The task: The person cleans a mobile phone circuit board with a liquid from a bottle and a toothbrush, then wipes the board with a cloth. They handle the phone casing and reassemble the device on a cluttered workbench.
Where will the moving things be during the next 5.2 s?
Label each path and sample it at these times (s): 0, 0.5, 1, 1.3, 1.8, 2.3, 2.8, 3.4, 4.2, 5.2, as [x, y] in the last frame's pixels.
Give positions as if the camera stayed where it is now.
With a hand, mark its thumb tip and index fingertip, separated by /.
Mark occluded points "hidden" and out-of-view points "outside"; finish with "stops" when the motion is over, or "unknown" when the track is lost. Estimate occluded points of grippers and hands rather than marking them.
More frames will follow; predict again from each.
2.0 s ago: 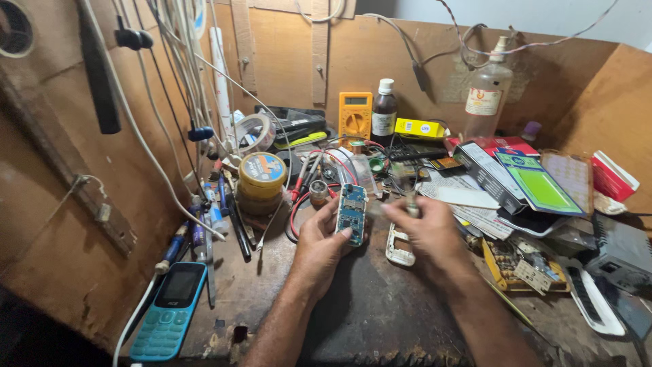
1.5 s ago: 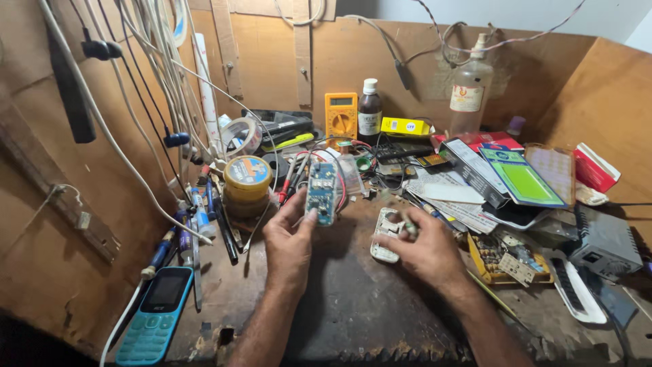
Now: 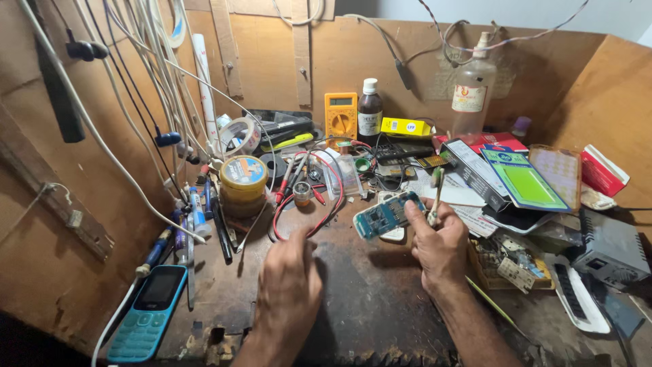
blue phone circuit board: [387, 215] [395, 215] [400, 212] [403, 211] [400, 212] [397, 214] [399, 214] [398, 217] [397, 216] [384, 219]
worn green toothbrush: [436, 199] [443, 198] [449, 198] [453, 200] [450, 198] [446, 199] [446, 197] [445, 198] [445, 197] [424, 197]
left hand: [312, 251]/[308, 224] [341, 249]/[305, 210] [364, 235]/[350, 218] [344, 272]/[335, 224] [317, 223]/[329, 201] [307, 205]/[296, 194] [327, 209]/[324, 194] [305, 217]/[297, 198] [336, 207]/[335, 190] [377, 252]/[363, 216]
right hand: [410, 206]/[414, 202] [416, 204]/[420, 200] [420, 201]/[426, 200] [424, 200]/[430, 199] [420, 201]/[425, 202] [417, 203]/[424, 199] [417, 202]/[424, 198] [416, 206]/[424, 202] [416, 204]/[423, 202] [401, 208]/[406, 203]

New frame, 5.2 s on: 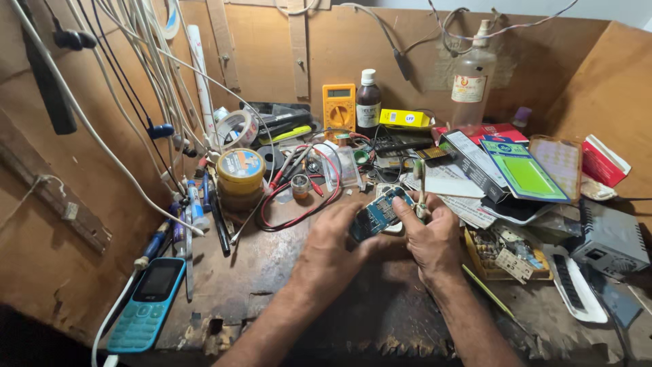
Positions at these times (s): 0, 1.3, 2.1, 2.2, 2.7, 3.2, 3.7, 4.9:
blue phone circuit board: [380, 213] [322, 276] stops
worn green toothbrush: [421, 191] [418, 202] [350, 224] [347, 225] [393, 203] [423, 182] [401, 195] [417, 200]
clear plastic bottle with label: [472, 87] [472, 87] [394, 63] [392, 58] [380, 60] [317, 215] [319, 235] [315, 231]
beige nozzle bottle cap: [482, 34] [482, 34] outside outside outside [390, 201] [382, 231] [383, 232]
left hand: [373, 245]/[359, 210] [373, 197]/[345, 164] [418, 79]/[365, 64] [424, 72]/[371, 53] [393, 106]/[348, 54] [323, 231]/[332, 178] [322, 252]/[337, 192] [309, 248]/[330, 193]
right hand: [398, 202]/[403, 197] [403, 209]/[401, 207] [325, 235]/[332, 229] [313, 239]/[326, 234] [369, 206]/[377, 204] [410, 191]/[392, 196] [368, 224]/[373, 226] [373, 220]/[370, 221]

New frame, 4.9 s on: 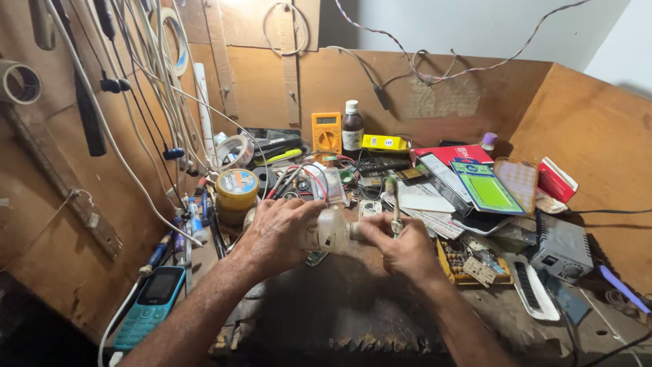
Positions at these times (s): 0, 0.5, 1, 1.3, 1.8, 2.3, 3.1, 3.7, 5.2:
worn green toothbrush: [394, 208] [395, 212] [387, 213] [447, 195] [468, 187] [392, 221] [388, 222] [388, 226] [384, 205]
clear plastic bottle with label: [311, 229] [310, 229] [310, 229] [304, 223] [304, 219] [300, 216] [311, 197] [311, 197] [301, 212]
beige nozzle bottle cap: [365, 231] [367, 230] [368, 233] [421, 209] [436, 210] stops
left hand: [306, 250]/[323, 203] [305, 250]/[324, 207] [303, 251]/[326, 205] [300, 250]/[318, 203] [305, 244]/[314, 200] [299, 234]/[307, 196] [308, 207]/[338, 177] [310, 207]/[342, 181] [309, 241]/[312, 186]
right hand: [359, 225]/[357, 226] [359, 241]/[357, 218] [362, 233]/[360, 229] [415, 216]/[428, 207] [444, 208]/[467, 192] [409, 234]/[407, 220] [397, 232]/[387, 218] [398, 236]/[384, 224] [405, 204]/[399, 210]

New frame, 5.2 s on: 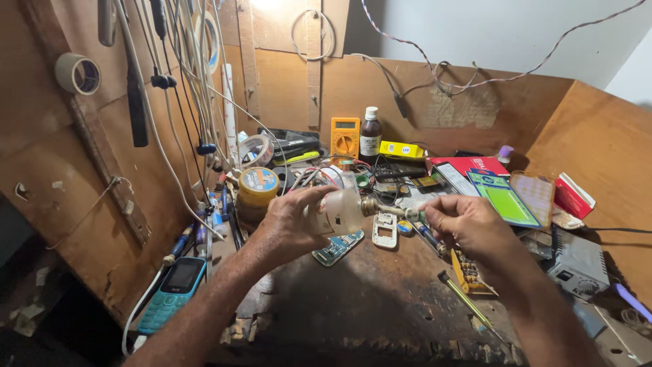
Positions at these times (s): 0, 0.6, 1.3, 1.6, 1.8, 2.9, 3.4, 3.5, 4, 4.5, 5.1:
worn green toothbrush: [402, 212] [403, 207] [482, 186] [465, 194] [453, 205] [397, 180] [387, 185] [389, 187] [398, 186] [403, 192] [397, 190]
clear plastic bottle with label: [326, 213] [321, 204] [333, 189] [333, 189] [332, 191] [330, 213] [331, 212] [330, 212] [331, 216] [336, 218] [337, 218]
beige nozzle bottle cap: [453, 220] [453, 220] [453, 220] [453, 220] [452, 218] [385, 194] [377, 202] [375, 201] [379, 205] [385, 206] [385, 208]
left hand: [327, 243]/[333, 189] [328, 232]/[326, 180] [346, 220]/[335, 167] [346, 221]/[335, 171] [344, 222]/[333, 171] [330, 244]/[335, 189] [326, 241]/[335, 191] [326, 241]/[333, 190] [326, 244]/[335, 195] [329, 246]/[337, 196] [332, 247]/[340, 198]
right hand: [424, 212]/[417, 218] [428, 207]/[414, 208] [492, 204]/[483, 196] [461, 214]/[456, 206] [446, 218]/[454, 197] [382, 209]/[376, 191] [386, 212]/[395, 219] [374, 203]/[377, 184] [372, 207]/[371, 210] [377, 216]/[374, 201] [376, 214]/[376, 207]

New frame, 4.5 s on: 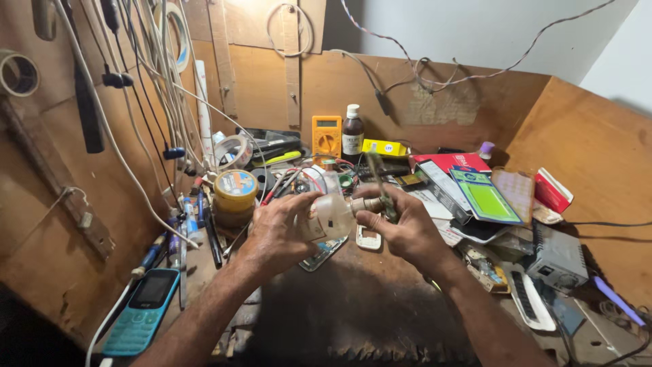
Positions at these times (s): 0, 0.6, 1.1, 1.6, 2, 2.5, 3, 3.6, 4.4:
worn green toothbrush: [383, 190] [377, 188] [390, 182] [382, 228] [331, 250] [322, 247] [364, 227] [397, 215] [386, 207]
clear plastic bottle with label: [315, 219] [315, 220] [324, 207] [330, 141] [354, 120] [351, 128] [430, 125] stops
beige nozzle bottle cap: [365, 206] [364, 208] [368, 198] [336, 71] [358, 62] [357, 75] [438, 80] stops
left hand: [310, 248]/[317, 196] [313, 248]/[320, 198] [318, 239]/[316, 183] [353, 146]/[328, 144] [373, 125]/[342, 118] [368, 139]/[342, 137] [334, 169]/[314, 171] [333, 279]/[307, 248] [317, 259]/[310, 233]
right hand: [357, 215]/[354, 200] [356, 213]/[357, 206] [379, 194]/[372, 196] [370, 232]/[363, 244] [315, 255]/[314, 263] [306, 255]/[304, 262] [348, 233]/[349, 241] [392, 219]/[392, 224] [387, 213]/[392, 216]

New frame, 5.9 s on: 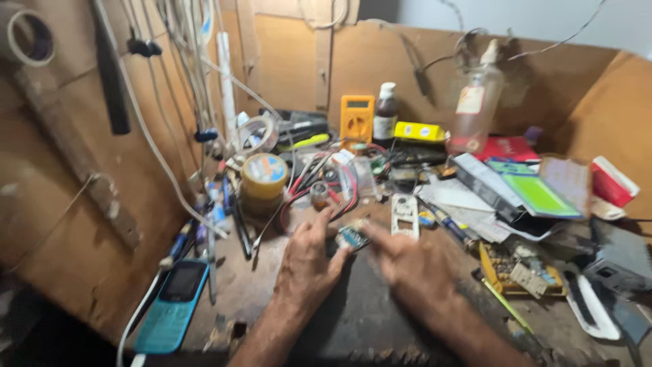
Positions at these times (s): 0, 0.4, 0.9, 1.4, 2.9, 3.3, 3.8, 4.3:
left hand: [346, 250]/[330, 206] [346, 251]/[332, 210] [346, 251]/[333, 211] [346, 252]/[333, 217] [348, 252]/[333, 219] [348, 254]/[332, 215] stops
right hand: [370, 250]/[357, 227] [386, 255]/[369, 234] [377, 259]/[360, 238] [380, 254]/[372, 236] [375, 248]/[368, 233] [369, 249]/[355, 227] [383, 253]/[368, 233] [381, 257]/[369, 239]

